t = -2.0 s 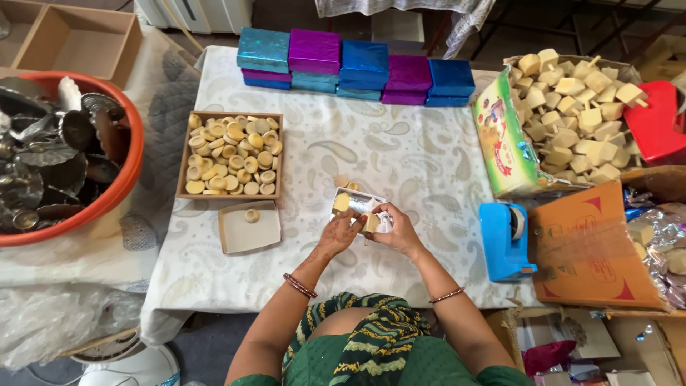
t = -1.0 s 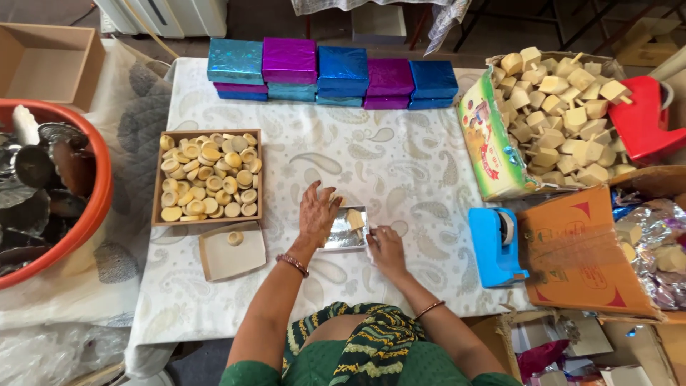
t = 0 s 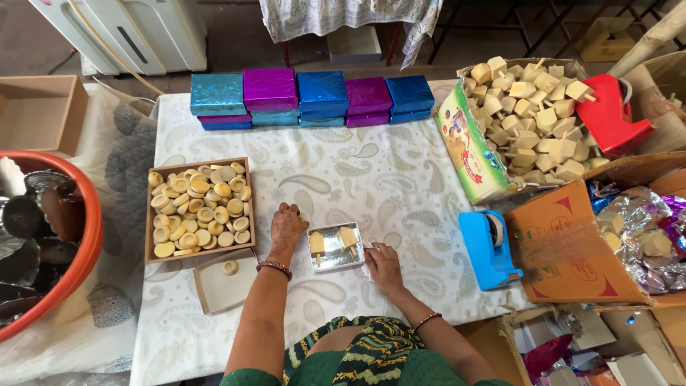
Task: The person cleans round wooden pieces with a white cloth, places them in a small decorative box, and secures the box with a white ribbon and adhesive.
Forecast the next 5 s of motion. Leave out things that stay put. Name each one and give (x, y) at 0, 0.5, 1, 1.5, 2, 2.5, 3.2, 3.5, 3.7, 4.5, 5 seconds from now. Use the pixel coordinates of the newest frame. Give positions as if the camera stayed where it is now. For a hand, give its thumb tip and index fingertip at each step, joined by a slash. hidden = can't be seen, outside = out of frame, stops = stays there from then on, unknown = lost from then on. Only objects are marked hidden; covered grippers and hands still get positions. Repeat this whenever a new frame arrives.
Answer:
white cloth: (367, 268) (344, 225) (347, 232) (344, 246) (358, 274) (335, 240) (307, 248) (304, 253) (315, 250) (345, 288) (343, 269)
round wooden piece: hidden hidden (320, 235) (329, 253) (321, 252) (311, 259) hidden hidden hidden (317, 251) (332, 253)
round wooden piece: hidden hidden (336, 230) (336, 244) hidden hidden hidden hidden hidden (329, 239) (329, 239)
left hand: (306, 224)/(297, 213) (338, 235)/(343, 232) (330, 235)/(330, 227) (329, 238)/(333, 234) (322, 257)/(318, 246) (315, 262)/(318, 249) (279, 235)/(305, 226) (290, 237)/(308, 232) (305, 241)/(311, 230) (318, 249)/(315, 241) (268, 256)/(262, 249)
right hand: (366, 256)/(366, 251) (339, 248)/(338, 226) (336, 238)/(339, 226) (337, 249)/(347, 240) (342, 266)/(340, 247) (341, 257)/(334, 253) (308, 276)/(296, 251) (316, 267)/(308, 255) (312, 265)/(310, 247) (333, 266)/(336, 255) (338, 250)/(339, 244)

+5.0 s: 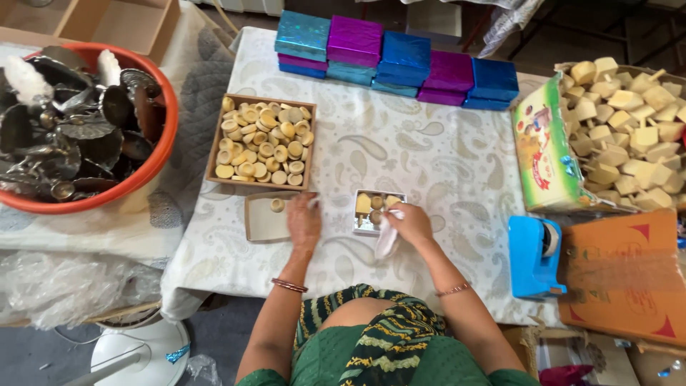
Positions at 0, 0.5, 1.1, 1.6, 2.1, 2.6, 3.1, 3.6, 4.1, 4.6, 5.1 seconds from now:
white cloth: (386, 236) (430, 236) (428, 241) (428, 238) (422, 240) (381, 190) (371, 211) (376, 184) (364, 207) (404, 190) (397, 182)
decorative printed box lid: (272, 219) (285, 222) (330, 228) (369, 204) (385, 213) (374, 204) (377, 200) (366, 201) (380, 199) (371, 200) (368, 198)
round wooden piece: (277, 205) (292, 207) hidden hidden hidden hidden hidden hidden hidden hidden hidden
left hand: (318, 203)/(314, 195) (297, 208)/(289, 197) (337, 221)/(333, 221) (337, 212)/(344, 207) (378, 227)/(362, 188) (373, 231)/(346, 179) (364, 220)/(347, 181) (372, 226)/(345, 178) (361, 226)/(347, 179) (374, 225)/(346, 181) (374, 227)/(346, 180)
right hand: (386, 216)/(387, 211) (435, 217)/(443, 218) (436, 220)/(443, 222) (435, 220)/(443, 222) (427, 218)/(433, 221) (389, 193)/(384, 180) (363, 238)/(360, 217) (357, 206)/(370, 178) (351, 237)/(354, 207) (369, 211)/(390, 184) (363, 206)/(385, 177)

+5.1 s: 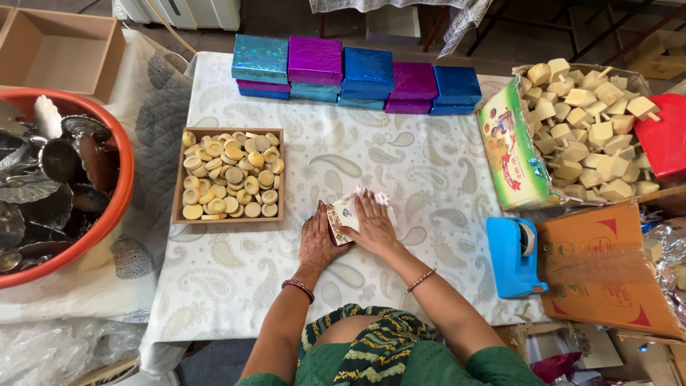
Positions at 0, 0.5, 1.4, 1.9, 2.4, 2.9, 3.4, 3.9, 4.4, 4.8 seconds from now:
white cloth: (372, 198) (351, 236) (341, 233) (332, 220) (356, 200) (354, 226) (348, 203) (356, 204) (338, 231) (369, 225)
left hand: (355, 247)/(320, 203) (350, 245)/(320, 203) (340, 249)/(323, 204) (349, 243)/(319, 204) (353, 247)/(318, 203) (350, 246)/(320, 203) (351, 246)/(319, 204) (352, 246)/(319, 203) (347, 249)/(320, 204) (353, 239)/(321, 201)
right hand: (341, 226)/(360, 194) (349, 263)/(345, 236) (338, 260)/(335, 232) (338, 228)/(343, 230) (337, 225)/(350, 194) (362, 244)/(360, 227) (350, 220)/(354, 199) (353, 226)/(357, 211) (349, 249)/(340, 233) (377, 218)/(371, 208)

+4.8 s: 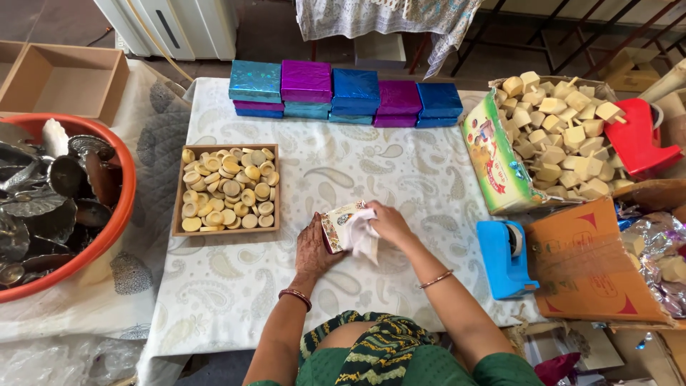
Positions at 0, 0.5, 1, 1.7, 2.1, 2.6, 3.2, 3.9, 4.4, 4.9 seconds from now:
white cloth: (362, 234) (352, 229) (330, 219) (355, 208) (363, 234) (355, 229) (329, 229) (354, 206) (358, 232) (365, 221)
right hand: (370, 226)/(364, 216) (345, 255)/(340, 226) (322, 255)/(322, 222) (336, 230)/(344, 206) (331, 258)/(357, 229) (355, 240)/(351, 239) (326, 252)/(325, 232) (333, 228)/(343, 204) (329, 257)/(350, 230) (351, 240)/(357, 221)

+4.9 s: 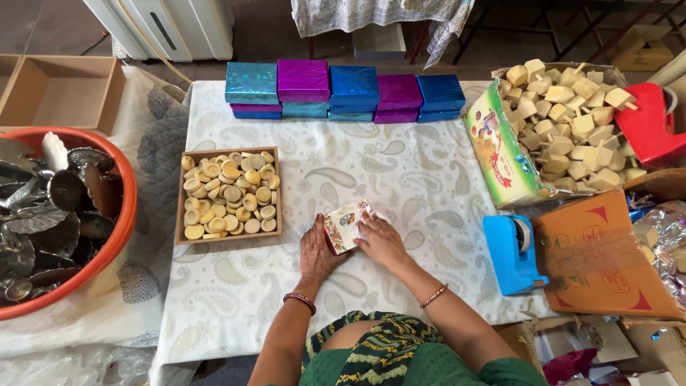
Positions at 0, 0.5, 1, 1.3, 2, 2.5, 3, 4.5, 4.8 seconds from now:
white cloth: (367, 222) (331, 220) (334, 241) (329, 223) (333, 229) (338, 253) (336, 228) (369, 235) (367, 246)
left hand: (354, 256)/(318, 214) (346, 255)/(321, 216) (335, 254)/(317, 216) (345, 254)/(315, 215) (341, 255)/(315, 214) (338, 254)/(313, 214) (337, 255)/(313, 214) (350, 258)/(320, 217) (340, 252)/(321, 216)
right hand: (352, 241)/(358, 222) (319, 252)/(328, 218) (327, 261)/(332, 238) (321, 249)/(327, 224) (323, 251)/(329, 223) (332, 272)/(336, 246) (328, 255)/(330, 231) (344, 258)/(362, 235) (325, 277)/(340, 245)

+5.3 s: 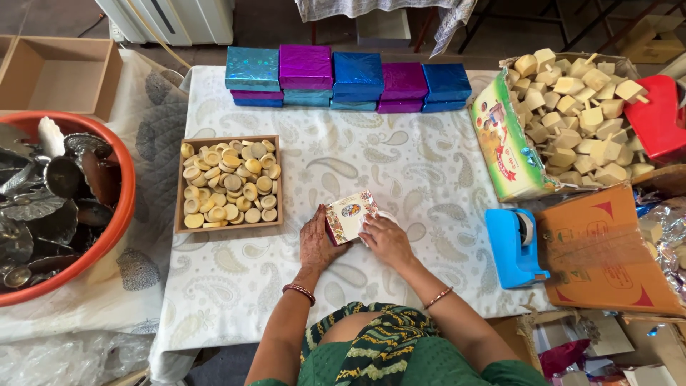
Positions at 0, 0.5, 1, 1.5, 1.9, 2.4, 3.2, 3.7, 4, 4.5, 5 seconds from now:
white cloth: (370, 226) (337, 218) (342, 237) (336, 213) (369, 208) (376, 229) (337, 216) (350, 247) (363, 216) (331, 230) (335, 207)
left hand: (354, 244)/(323, 206) (347, 249)/(321, 209) (330, 235)/(319, 207) (348, 247)/(321, 208) (350, 247)/(321, 207) (352, 245)/(321, 207) (350, 249)/(321, 207) (341, 246)/(319, 205) (350, 245)/(317, 205) (342, 241)/(314, 204) (350, 246)/(313, 203)
right hand: (359, 235)/(363, 225) (326, 237)/(333, 209) (334, 263)/(336, 241) (325, 232)/(332, 208) (348, 223)/(365, 200) (347, 254)/(365, 226) (343, 223)/(328, 214) (351, 251)/(345, 247) (369, 218)/(360, 218) (334, 237)/(327, 229) (344, 207)/(332, 193)

